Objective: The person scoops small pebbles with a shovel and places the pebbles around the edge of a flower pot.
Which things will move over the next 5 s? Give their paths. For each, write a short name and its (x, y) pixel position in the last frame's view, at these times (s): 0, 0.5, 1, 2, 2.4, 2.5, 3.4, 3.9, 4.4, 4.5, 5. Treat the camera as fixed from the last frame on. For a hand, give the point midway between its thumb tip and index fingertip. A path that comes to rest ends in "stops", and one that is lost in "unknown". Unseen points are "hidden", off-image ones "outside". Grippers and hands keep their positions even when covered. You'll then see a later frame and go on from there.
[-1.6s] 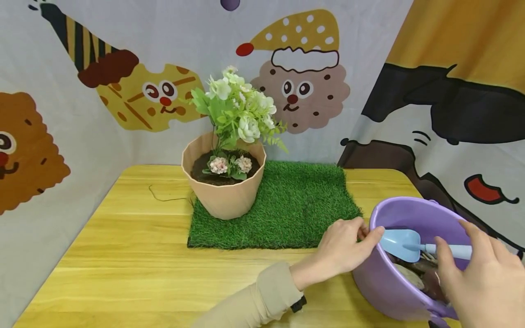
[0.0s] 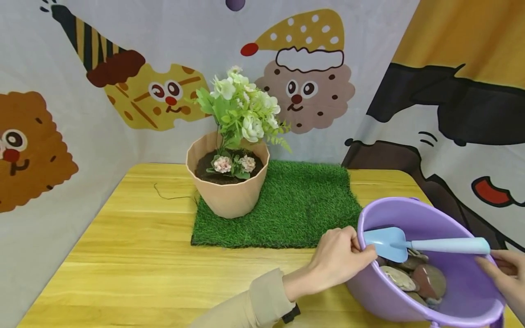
purple plastic bucket: (427, 266) (411, 265) (393, 265) (333, 265) (310, 264) (305, 265) (273, 264) stops
left hand: (370, 254) (354, 260) (337, 266) (275, 264) (252, 264) (246, 263) (212, 258) (182, 175) (185, 165) (185, 165) (188, 163)
right hand: (490, 257) (467, 252) (443, 249) (387, 249) (366, 250) (362, 250) (332, 248) (308, 179) (270, 162) stops

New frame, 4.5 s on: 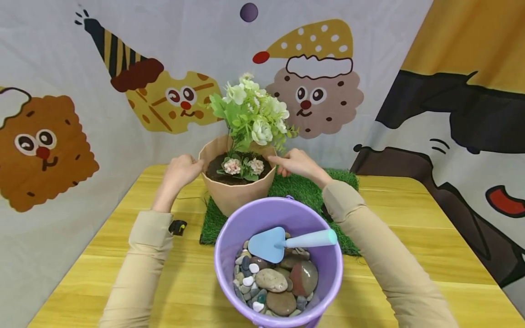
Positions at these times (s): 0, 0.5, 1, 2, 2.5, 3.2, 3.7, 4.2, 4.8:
light blue shovel: (285, 244) (285, 244) (285, 244) (285, 244) (285, 244) (285, 244) (284, 244) (284, 244) (311, 249)
peach flower pot with flowers: (237, 178) (238, 177) (239, 174) (290, 174) stops
left hand: (197, 166) (200, 164) (200, 161) (252, 158) (258, 164) (256, 204) (251, 208) stops
right hand: (275, 167) (276, 168) (280, 165) (333, 170) (335, 173) (306, 218) (301, 243) (299, 239) (320, 239)

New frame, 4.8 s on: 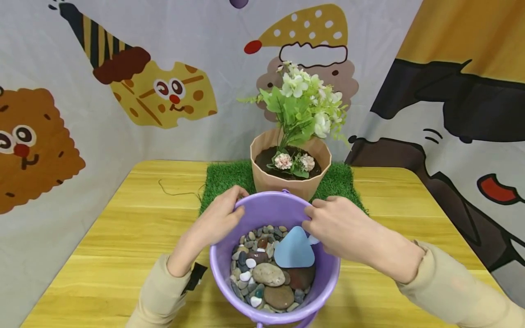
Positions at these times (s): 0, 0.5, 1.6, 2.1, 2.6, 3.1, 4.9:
light blue shovel: (309, 241) (305, 247) (276, 257) (281, 251) (300, 233) (311, 207) (296, 163)
beige oval stone: (268, 274) (268, 274) (242, 283) (243, 272) (257, 247) (270, 213) (265, 159)
left hand: (248, 203) (248, 203) (247, 203) (233, 211) (226, 222) stops
right hand: (319, 232) (321, 239) (295, 251) (299, 245) (321, 228) (333, 205) (309, 164)

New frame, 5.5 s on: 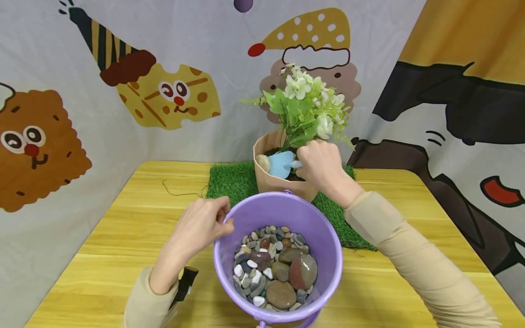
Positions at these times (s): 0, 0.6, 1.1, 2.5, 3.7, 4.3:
light blue shovel: (293, 164) (297, 155) (305, 152) (310, 214) (299, 238) (292, 246)
right hand: (308, 167) (310, 157) (325, 154) (327, 206) (304, 231) (307, 235)

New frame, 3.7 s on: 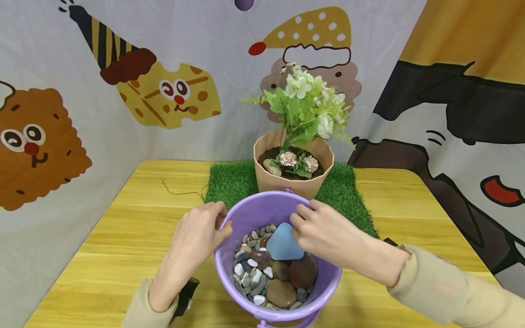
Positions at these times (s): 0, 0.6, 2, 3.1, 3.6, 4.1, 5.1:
light blue shovel: (299, 237) (292, 245) (275, 245) (290, 232) (304, 216) (318, 195) (324, 163)
dark purplish-brown stone: (260, 259) (260, 259) (241, 258) (254, 240) (268, 221) (281, 198) (294, 164)
right hand: (305, 230) (307, 234) (293, 241) (312, 229) (326, 213) (341, 195) (345, 161)

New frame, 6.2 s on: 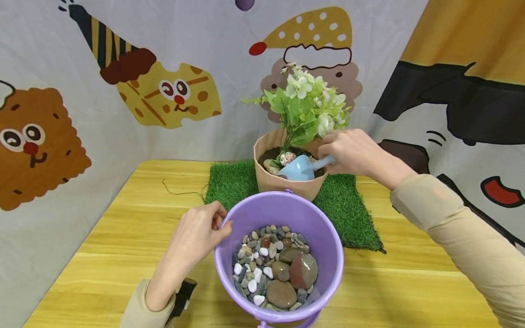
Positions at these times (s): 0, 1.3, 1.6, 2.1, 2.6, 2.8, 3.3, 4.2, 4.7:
light blue shovel: (313, 167) (324, 179) (316, 198) (306, 224) (306, 222) (305, 226) (291, 235) (290, 237) (287, 244)
small reddish-brown pebble: (266, 242) (266, 242) (266, 242) (266, 242) (266, 242) (266, 242) (260, 245) (256, 258) (253, 259)
right hand: (329, 164) (350, 174) (342, 193) (314, 218) (310, 219) (310, 221) (299, 234) (300, 239) (297, 247)

